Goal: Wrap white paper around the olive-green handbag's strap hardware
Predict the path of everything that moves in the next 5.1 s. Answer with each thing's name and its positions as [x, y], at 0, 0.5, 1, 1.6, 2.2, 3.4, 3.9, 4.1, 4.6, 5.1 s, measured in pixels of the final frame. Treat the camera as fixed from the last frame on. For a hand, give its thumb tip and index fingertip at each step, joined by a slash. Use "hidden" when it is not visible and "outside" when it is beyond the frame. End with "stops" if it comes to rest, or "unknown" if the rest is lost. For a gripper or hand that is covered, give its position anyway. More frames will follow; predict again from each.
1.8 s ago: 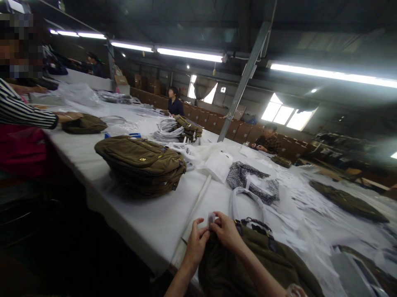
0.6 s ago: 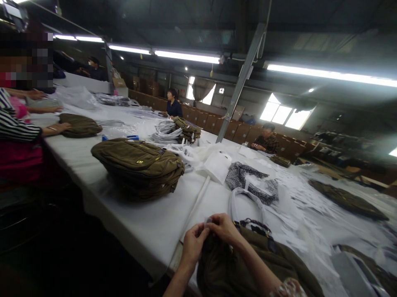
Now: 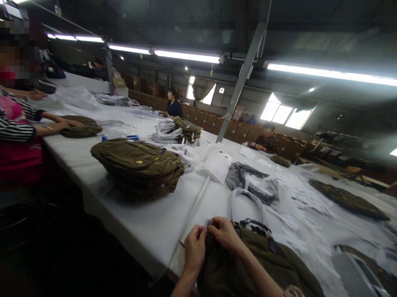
small white paper wrap: [208, 224] [210, 223] [211, 224] [210, 230] [210, 232] hidden hidden hidden [210, 226] [209, 228]
left hand: [207, 228]/[208, 232] [210, 230]/[210, 231] [208, 229]/[209, 229] [209, 247]/[215, 234] [211, 234]/[212, 239] unknown
right hand: [211, 228]/[210, 232] [213, 227]/[212, 231] [213, 228]/[211, 231] [210, 223]/[210, 232] [211, 225]/[212, 234] outside unknown

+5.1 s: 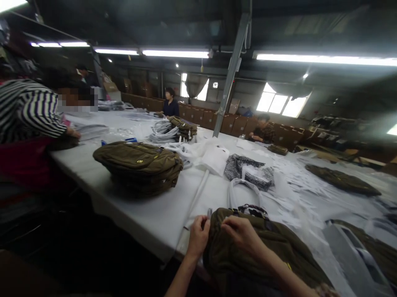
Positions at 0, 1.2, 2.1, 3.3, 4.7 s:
left hand: [208, 220]/[210, 220] [206, 221]/[210, 217] [205, 219]/[207, 223] [205, 219]/[208, 222] [211, 222]/[206, 213]
right hand: [224, 225]/[223, 230] [211, 216]/[214, 224] [221, 209]/[216, 210] [211, 216]/[212, 219] [258, 219]/[254, 216]

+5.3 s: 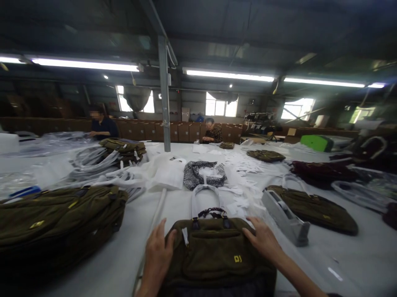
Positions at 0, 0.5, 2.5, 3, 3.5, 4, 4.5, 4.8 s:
olive-green handbag with wrapped handles and charm: [217, 256] [210, 249] hidden [205, 250] stops
white wrapping paper sheet: hidden hidden [174, 171] [173, 175] [156, 204] [224, 255] [235, 246] [240, 244]
left hand: [174, 231]/[168, 219] [204, 255]/[203, 244] [173, 185]/[167, 185] [164, 179]/[164, 180] [158, 200]/[163, 196] [211, 245]/[213, 245] [223, 239]/[229, 239] [229, 236]/[236, 232]
right hand: [246, 227]/[245, 219] [213, 215]/[215, 214] unknown

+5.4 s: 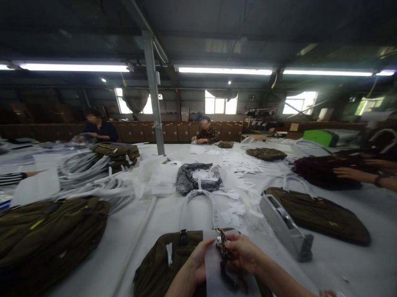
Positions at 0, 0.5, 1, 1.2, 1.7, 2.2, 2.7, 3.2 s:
white wrapping paper sheet: [226, 264] [225, 265] [229, 263] [232, 267] [221, 259] [219, 260] [226, 277] [221, 273]
left hand: [218, 241]/[228, 244] [224, 242]/[228, 247] [227, 243]/[226, 242] [226, 243]/[226, 239] [229, 244]/[226, 240] [226, 236]/[226, 241] [226, 242]/[224, 241] [222, 243]/[222, 242]
right hand: [224, 246]/[222, 239] [224, 246]/[224, 238] [225, 258]/[222, 244] [244, 246]/[245, 240] [232, 253]/[226, 253] [229, 262]/[222, 249] [246, 287]/[234, 273] [244, 285]/[238, 288]

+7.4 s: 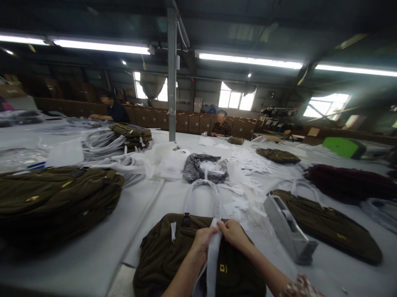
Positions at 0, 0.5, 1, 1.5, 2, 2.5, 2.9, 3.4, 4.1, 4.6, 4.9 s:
white wrapping paper sheet: [212, 254] [214, 243] [214, 243] [215, 242] [214, 255] [215, 253] [216, 254] [207, 252] [207, 253] [209, 263] [209, 263]
right hand: [219, 223]/[225, 238] [315, 226]/[315, 237] [307, 232]/[309, 237] [320, 256]/[319, 265] [248, 234]/[248, 241] [218, 227]/[223, 235] [217, 226]/[222, 231] [215, 223]/[219, 238] [218, 228]/[218, 237] [213, 243]/[216, 263] [207, 247]/[208, 262]

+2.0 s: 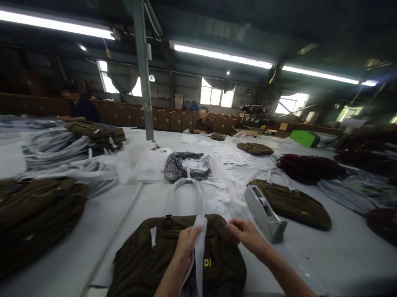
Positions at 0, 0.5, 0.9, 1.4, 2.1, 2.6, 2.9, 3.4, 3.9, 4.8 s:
white wrapping paper sheet: [198, 252] [199, 249] [200, 251] [191, 250] [192, 251] [193, 261] [193, 261] [193, 255] [192, 256] [189, 260]
left hand: [204, 226]/[203, 231] [203, 227]/[202, 233] [203, 227]/[202, 233] [196, 223]/[201, 233] [197, 223]/[202, 232] [200, 225]/[203, 237] [203, 230]/[203, 233] [190, 265]/[195, 254] [185, 277]/[193, 263] [179, 280]/[184, 273]
right hand: [229, 225]/[230, 232] [201, 224]/[206, 231] [201, 223]/[206, 227] [198, 220]/[203, 234] [201, 225]/[202, 233] [196, 241]/[200, 260] [191, 246]/[192, 260] [191, 250]/[191, 262] [191, 252]/[192, 265] [187, 268]/[185, 267]

